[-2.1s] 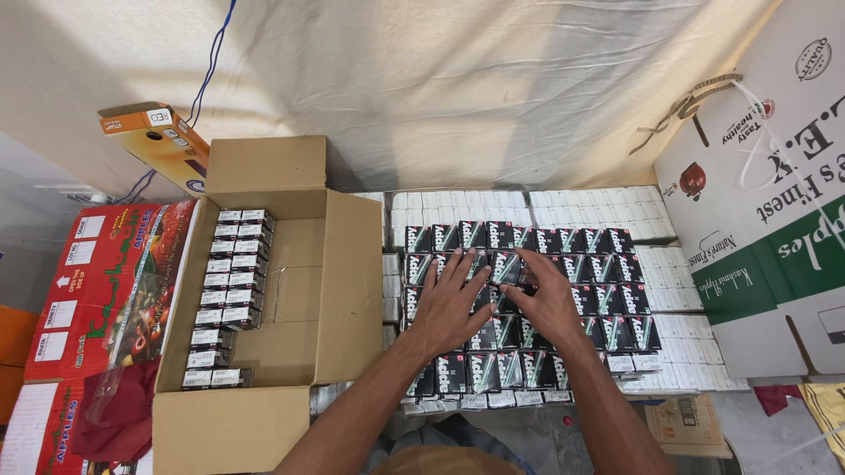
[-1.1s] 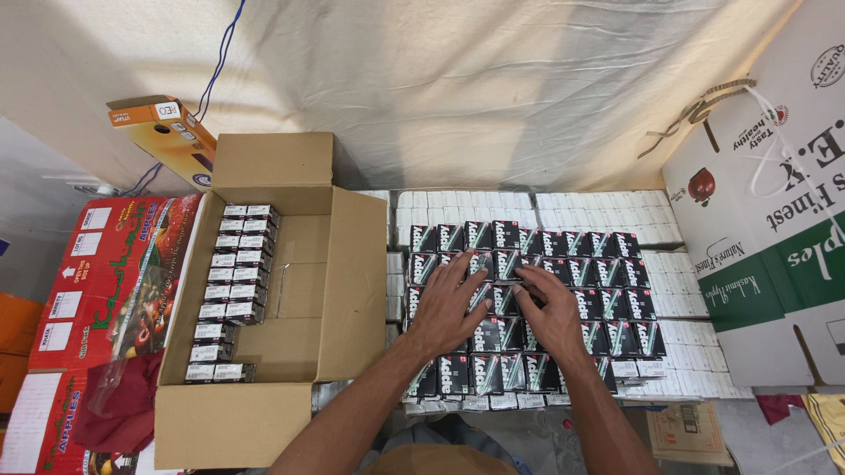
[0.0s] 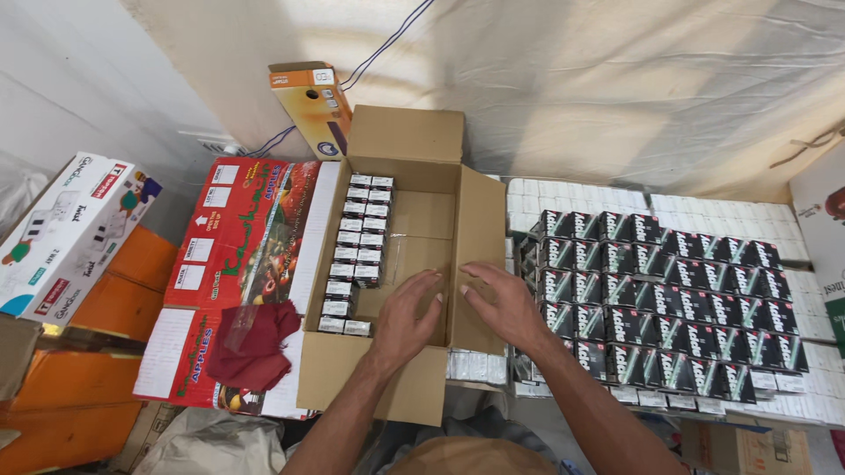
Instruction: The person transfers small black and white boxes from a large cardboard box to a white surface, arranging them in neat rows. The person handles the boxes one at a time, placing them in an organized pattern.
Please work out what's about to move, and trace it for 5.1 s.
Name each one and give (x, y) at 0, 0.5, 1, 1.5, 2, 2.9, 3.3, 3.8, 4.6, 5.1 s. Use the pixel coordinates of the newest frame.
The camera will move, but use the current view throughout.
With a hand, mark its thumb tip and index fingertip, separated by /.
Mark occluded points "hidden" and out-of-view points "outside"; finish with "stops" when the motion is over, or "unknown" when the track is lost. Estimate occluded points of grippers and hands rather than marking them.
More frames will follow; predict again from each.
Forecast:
small black and white Adda box: (366, 274) (366, 274) (369, 284) (380, 273) (425, 249) (657, 268) (660, 295) (651, 290) stops
left hand: (440, 297)/(442, 278) (363, 285)/(358, 265) (340, 260)/(353, 266) (361, 284)/(363, 262) (413, 261)/(418, 242) (622, 301)/(622, 262) (639, 318)/(648, 284) (645, 318)/(646, 291) (627, 312)/(636, 271) (541, 283)/(544, 250)
right hand: (466, 285)/(460, 263) (375, 296)/(374, 272) (370, 302)/(377, 286) (373, 283)/(387, 282) (436, 261)/(446, 230) (668, 302)/(690, 253) (674, 322)/(682, 278) (665, 313)/(669, 281) (677, 308)/(687, 279) (573, 282)/(579, 245)

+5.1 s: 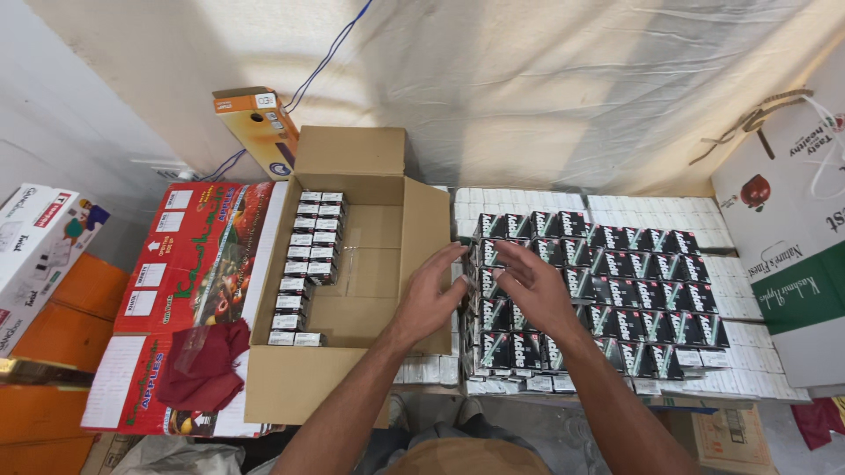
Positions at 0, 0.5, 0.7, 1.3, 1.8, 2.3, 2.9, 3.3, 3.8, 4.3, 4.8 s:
small black and white Adda box: (321, 270) (321, 270) (321, 270) (321, 270) (339, 287) (350, 243) (439, 253) (520, 284) (598, 318) (586, 314) (586, 312)
left hand: (464, 279)/(466, 248) (360, 295)/(360, 271) (339, 292)/(341, 280) (315, 267)/(331, 276) (330, 280)/(340, 283) (344, 236)/(342, 234) (428, 252)/(426, 240) (511, 273)/(516, 265) (563, 320)/(569, 303) (567, 331)/(567, 320) (569, 329)/(571, 317)
right hand: (493, 276)/(498, 242) (370, 289)/(363, 260) (342, 291)/(337, 268) (322, 285)/(314, 262) (324, 298)/(324, 279) (356, 256)/(363, 225) (447, 264)/(451, 249) (511, 309)/(532, 263) (595, 340)/(618, 299) (592, 337)/(600, 310) (593, 334)/(594, 315)

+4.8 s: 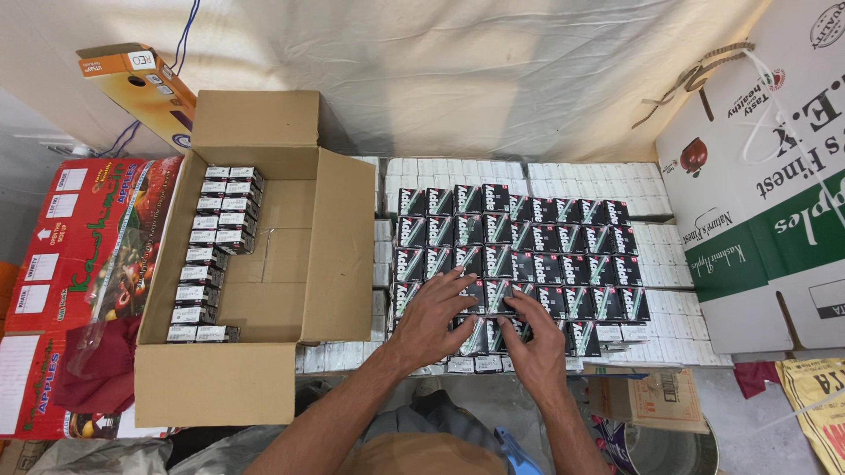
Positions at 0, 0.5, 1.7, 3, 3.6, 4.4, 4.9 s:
small black and white Adda box: (231, 239) (231, 239) (231, 239) (247, 257) (253, 229) (396, 286) (492, 313)
left hand: (474, 317)/(478, 304) (460, 314)/(465, 289) (199, 262)/(207, 256) (220, 245)/(232, 258) (235, 249)/(205, 205) (389, 268)/(409, 272) (458, 287)/(464, 291)
right hand: (502, 320)/(506, 298) (495, 306)/(505, 279) (225, 271)/(229, 241) (227, 273)/(228, 246) (266, 244)/(268, 208) (374, 317)/(387, 259) (469, 339)/(509, 274)

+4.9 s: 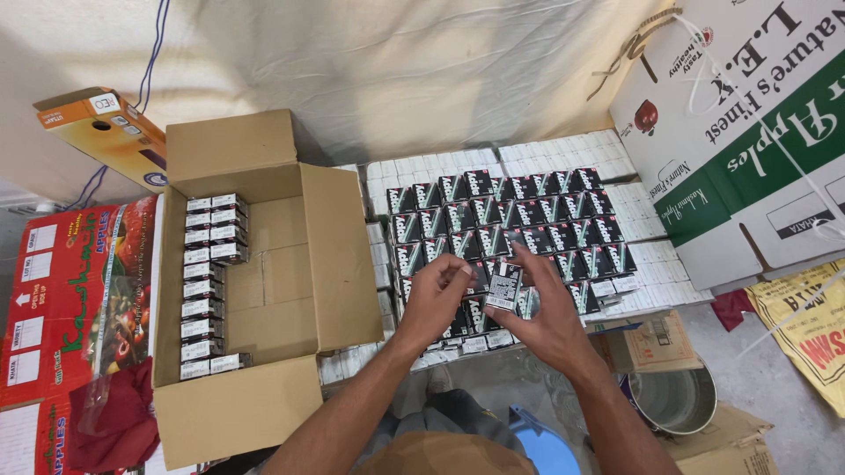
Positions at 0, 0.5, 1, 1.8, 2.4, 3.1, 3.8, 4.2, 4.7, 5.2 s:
small black and white Adda box: (503, 286) (519, 311) (510, 307) stops
small black and white Adda box: (227, 252) (227, 252) (227, 252) (227, 252) (227, 252) (227, 252) (227, 252) (230, 269) (246, 264) (245, 237)
left hand: (468, 268)/(473, 271) (498, 320)/(499, 299) (491, 331)/(489, 312) (463, 314)/(463, 290) (318, 315)/(315, 291) (196, 281)/(197, 274) (210, 262)/(226, 264) (214, 260)/(244, 259) (228, 260)/(246, 261) (222, 234)/(207, 228)
right hand: (490, 313)/(515, 246) (520, 335)/(512, 290) (516, 327)/(510, 296) (510, 310)/(504, 285) (341, 309)/(336, 283) (237, 283)/(227, 253) (225, 283)/(216, 263) (227, 281)/(225, 261) (227, 282)/(231, 255) (237, 265)/(245, 222)

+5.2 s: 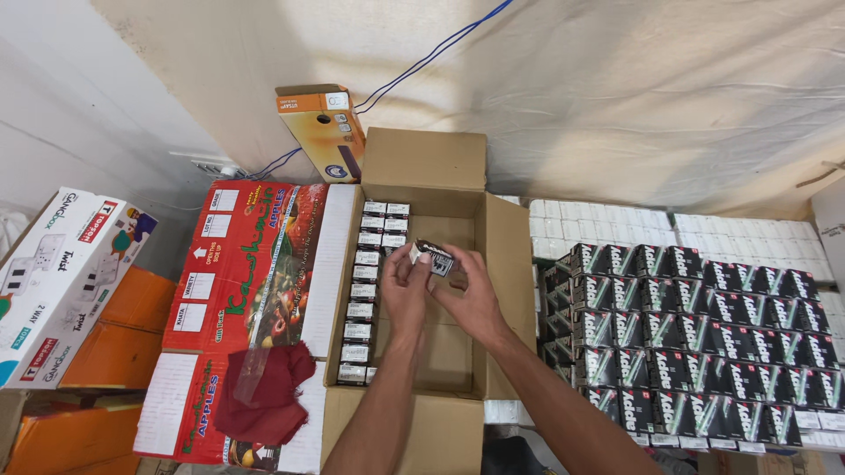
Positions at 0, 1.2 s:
small black and white Adda box: (433, 259) (753, 275)
left hand: (428, 257)/(410, 244) (732, 305)/(723, 267)
right hand: (432, 289)/(444, 247) (767, 303)/(790, 255)

